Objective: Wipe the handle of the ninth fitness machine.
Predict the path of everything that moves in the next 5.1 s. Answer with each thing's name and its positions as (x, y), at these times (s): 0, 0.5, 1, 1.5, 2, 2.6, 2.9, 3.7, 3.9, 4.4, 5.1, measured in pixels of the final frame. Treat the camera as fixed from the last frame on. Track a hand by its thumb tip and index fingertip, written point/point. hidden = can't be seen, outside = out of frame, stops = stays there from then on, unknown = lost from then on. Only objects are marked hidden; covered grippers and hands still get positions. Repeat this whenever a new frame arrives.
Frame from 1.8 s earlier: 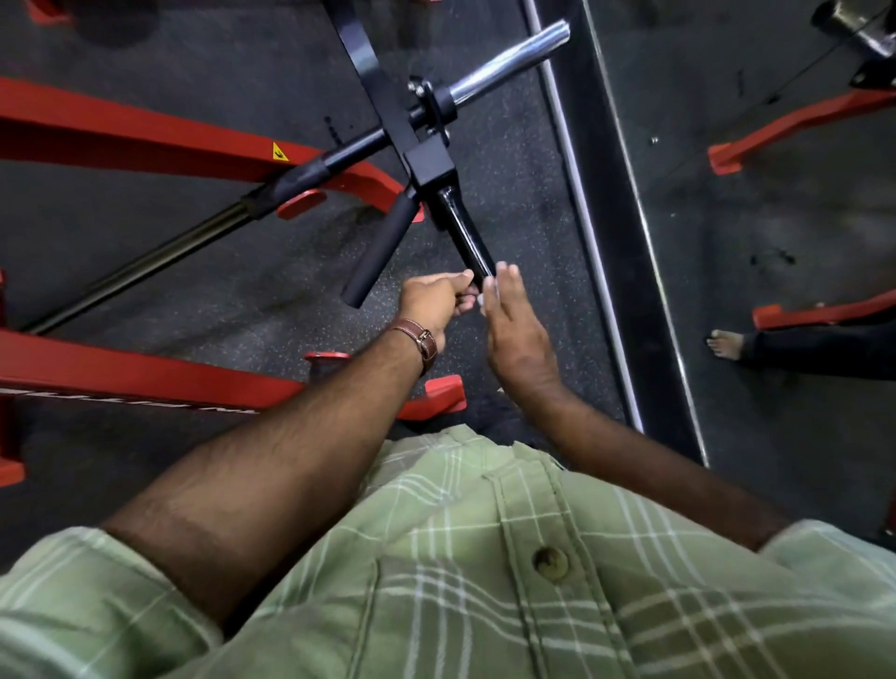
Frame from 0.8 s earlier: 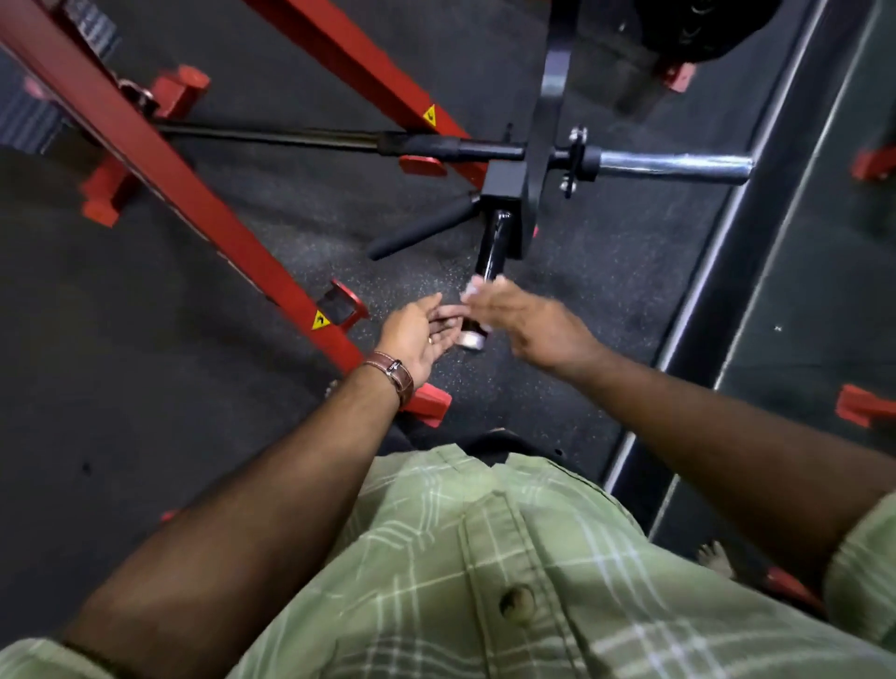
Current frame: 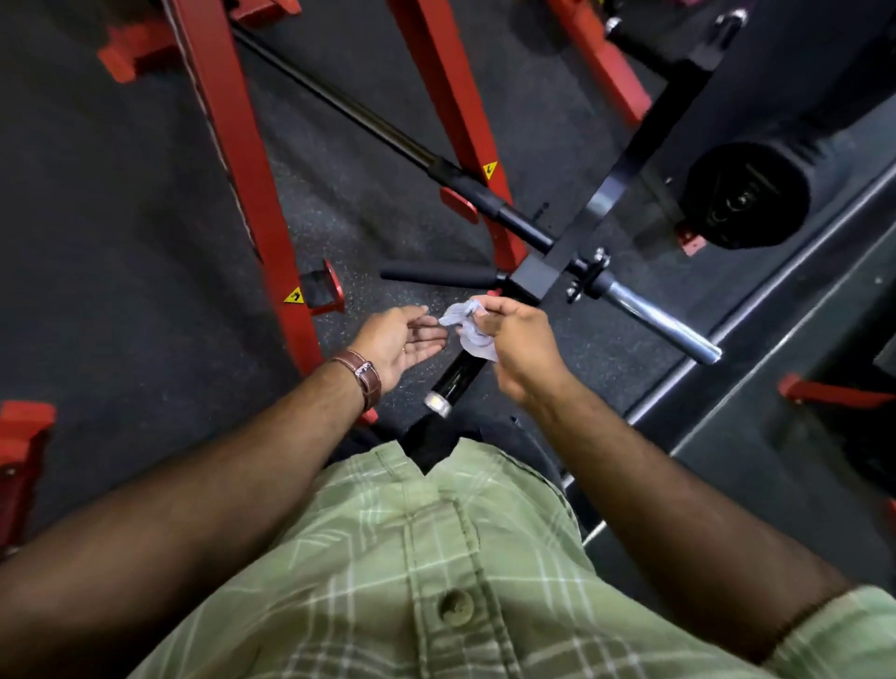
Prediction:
crumpled pale blue wipe: (469, 326) (474, 231) (483, 262) (459, 277) (439, 283) (444, 288) (446, 290) (409, 270) (447, 275) (425, 264) (451, 291)
left hand: (425, 312)/(438, 325) (412, 268)/(418, 277) (425, 277)/(427, 283) (426, 274)/(423, 278) (422, 264)/(427, 272) (423, 265)/(420, 281) (422, 264)/(420, 279) (395, 276)/(404, 276) (391, 283)/(405, 277) (385, 282)/(405, 276) (377, 297)/(375, 289)
right hand: (473, 320)/(460, 314) (478, 241)/(471, 232) (493, 269)/(486, 262) (466, 296)/(462, 289) (447, 295)/(445, 285) (487, 279)/(469, 288) (474, 281)/(460, 293) (419, 283)/(416, 271) (460, 291)/(459, 284) (426, 262)/(424, 258) (462, 287)/(445, 291)

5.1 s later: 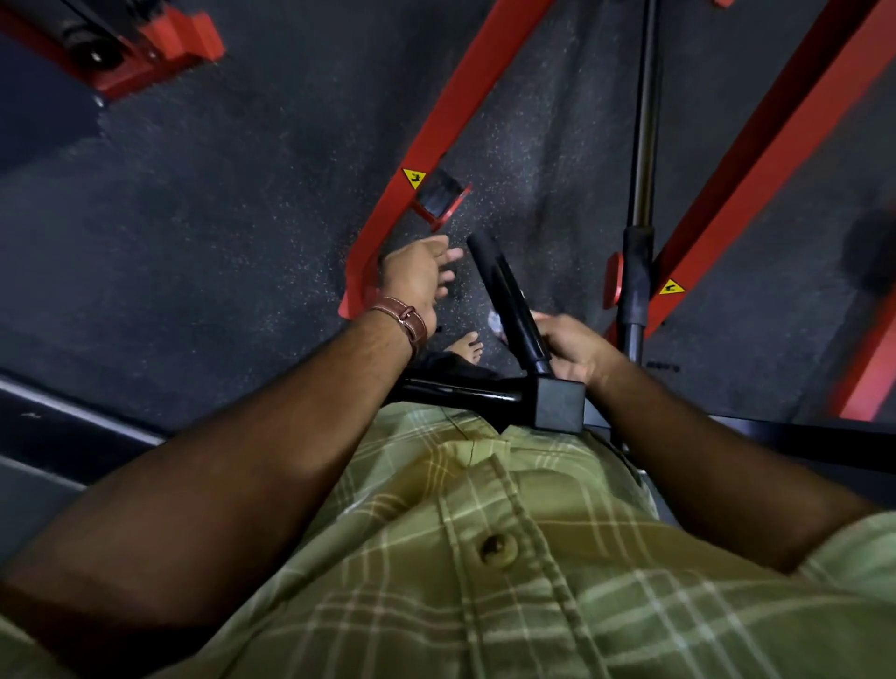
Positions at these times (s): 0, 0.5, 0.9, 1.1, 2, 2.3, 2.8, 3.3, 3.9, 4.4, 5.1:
crumpled pale blue wipe: (496, 323) (489, 288) (495, 306) (474, 246) (494, 226) (451, 220) (482, 207) (479, 230) (505, 276) (486, 279) (524, 347)
left hand: (441, 249)/(451, 244) (462, 258)/(480, 257) (445, 253)/(473, 261) (448, 252)/(476, 257) (446, 262)/(467, 263) (448, 241)/(469, 255) (448, 257)/(464, 257) (465, 262)/(474, 262) (494, 238)/(484, 245) (478, 240)/(481, 252) (503, 268)/(499, 284)
right hand: (506, 332)/(491, 316) (488, 292)/(491, 282) (486, 308)/(490, 300) (476, 243)/(477, 237) (496, 249)/(496, 238) (457, 230)/(457, 234) (477, 215)/(479, 215) (485, 264)/(464, 260) (510, 287)/(508, 281) (492, 276)/(493, 268) (527, 352)/(528, 339)

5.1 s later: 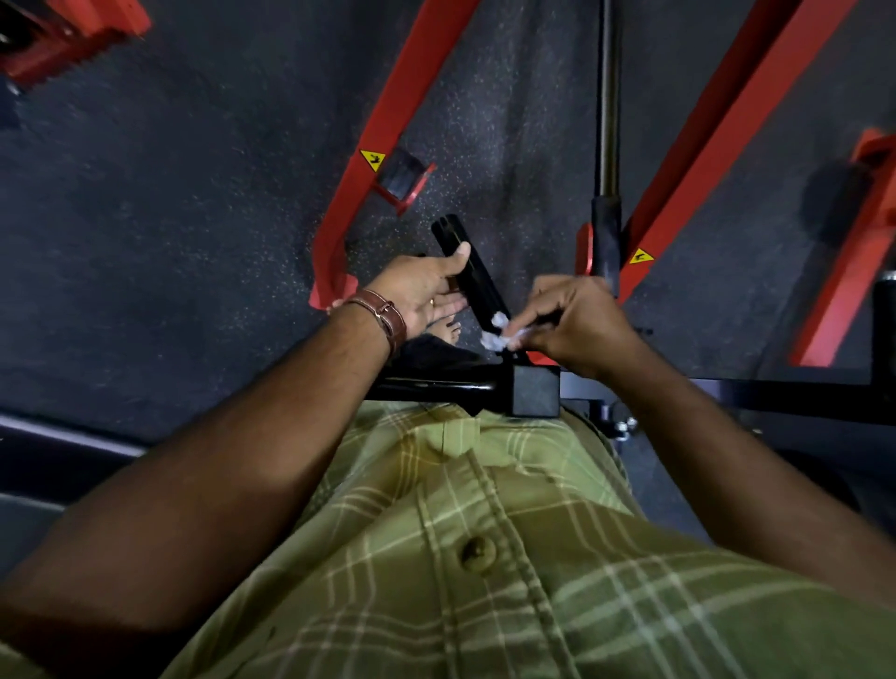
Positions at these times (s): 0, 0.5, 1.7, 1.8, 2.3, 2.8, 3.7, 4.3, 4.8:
crumpled pale blue wipe: (498, 335) (507, 295) (457, 241) (482, 291) (501, 321) (488, 315) (503, 318) (513, 320) (507, 346)
left hand: (472, 254)/(469, 270) (459, 243)/(455, 256) (438, 241)/(456, 254) (434, 241)/(453, 259) (464, 257)/(470, 278) (475, 274)/(476, 295) (473, 288)/(471, 301) (476, 293)/(477, 301) (468, 268)/(473, 301)
right hand: (502, 339)/(502, 326) (502, 316)/(497, 308) (465, 257)/(461, 245) (486, 296)/(476, 285) (497, 325)/(492, 309) (494, 320)/(488, 313) (500, 344)/(482, 329) (504, 324)/(508, 313) (504, 348)/(505, 341)

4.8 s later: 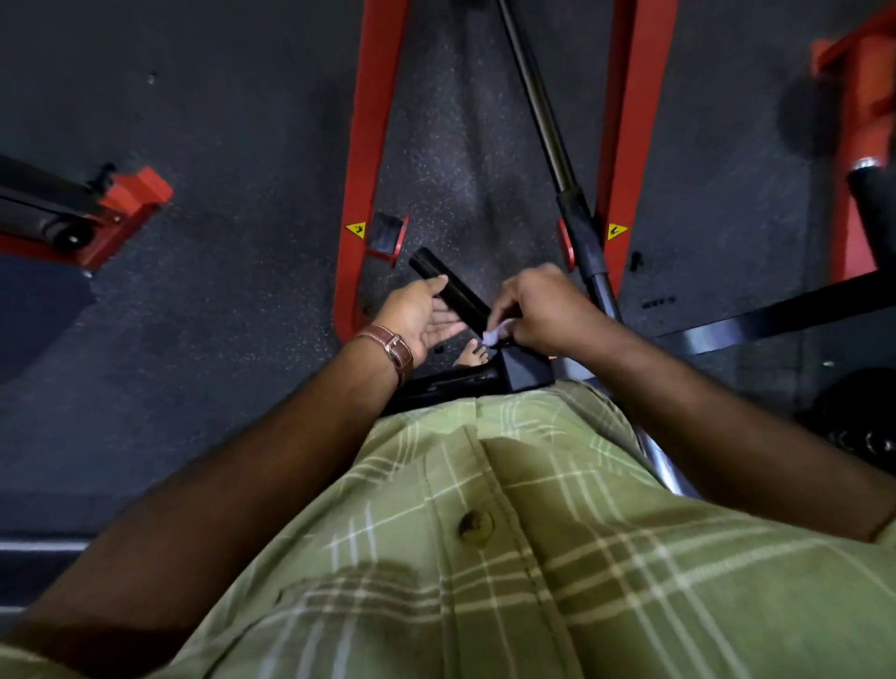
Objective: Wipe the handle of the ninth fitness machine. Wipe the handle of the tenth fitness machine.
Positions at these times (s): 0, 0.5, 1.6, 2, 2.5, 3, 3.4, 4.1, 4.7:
crumpled pale blue wipe: (494, 335) (401, 151) outside outside outside hidden hidden hidden hidden
left hand: (445, 283)/(457, 307) (396, 140)/(399, 138) outside outside unknown
right hand: (493, 337)/(491, 331) (412, 178)/(404, 153) outside outside unknown

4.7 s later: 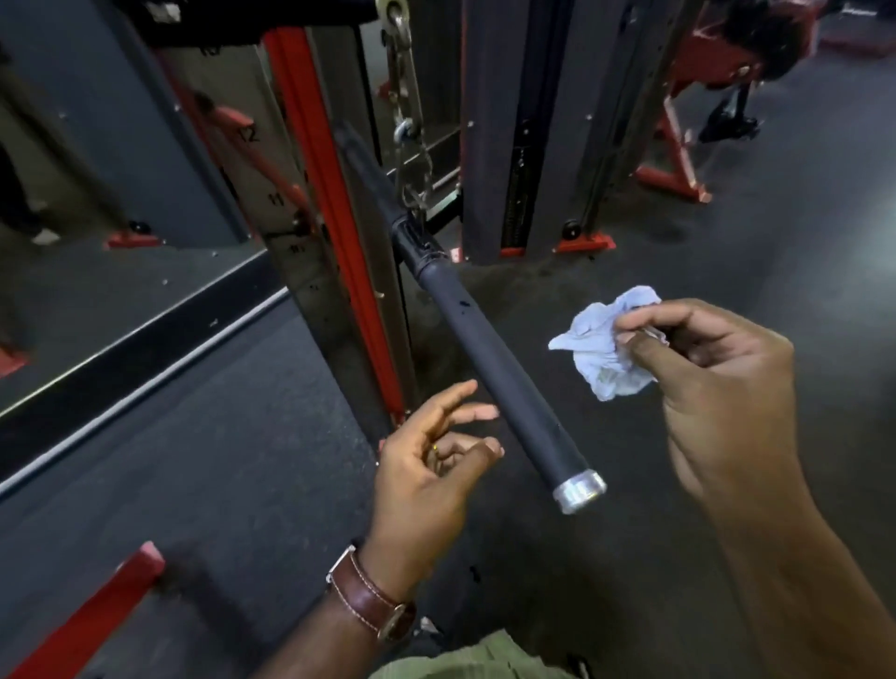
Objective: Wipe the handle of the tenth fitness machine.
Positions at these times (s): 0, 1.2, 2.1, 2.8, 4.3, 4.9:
crumpled pale blue wipe: (610, 344) (593, 413) (580, 422) (592, 423) (594, 447) (570, 362)
black straight cable bar with chrome end cap: (437, 277) (454, 307) (455, 295) (441, 292) (450, 289) (444, 297)
left hand: (490, 448)/(473, 389) (619, 466)/(550, 419) (570, 460)/(531, 406) (524, 341)/(534, 341) (540, 324)/(533, 325) (537, 355)/(548, 358)
right hand: (615, 339)/(620, 324) (596, 418)/(590, 404) (589, 414)/(580, 397) (597, 428)/(594, 418) (611, 444)/(562, 431) (569, 353)/(569, 341)

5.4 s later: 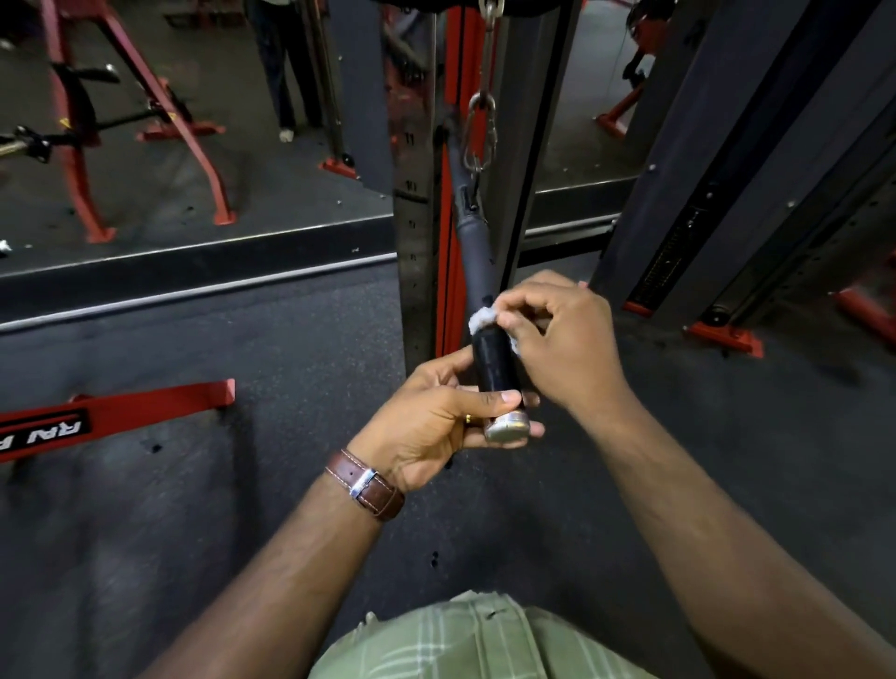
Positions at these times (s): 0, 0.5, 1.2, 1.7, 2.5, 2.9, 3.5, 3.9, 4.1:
crumpled pale blue wipe: (489, 323) (488, 368) (487, 320) (449, 346) (472, 356) (474, 342) (455, 299) (494, 287) (476, 312)
left hand: (518, 408)/(524, 366) (530, 411)/(535, 379) (516, 397)/(516, 366) (490, 401)/(489, 400) (487, 390)/(464, 378) (499, 394)/(500, 376) (499, 373)/(494, 379) (511, 373)/(510, 380) (511, 366)/(511, 385)
right hand: (508, 330)/(498, 328) (517, 373)/(493, 376) (500, 330)/(482, 317) (461, 372)/(433, 349) (484, 358)/(481, 350) (479, 326)/(474, 324) (474, 284)/(458, 295) (504, 298)/(503, 286) (480, 322)/(463, 312)

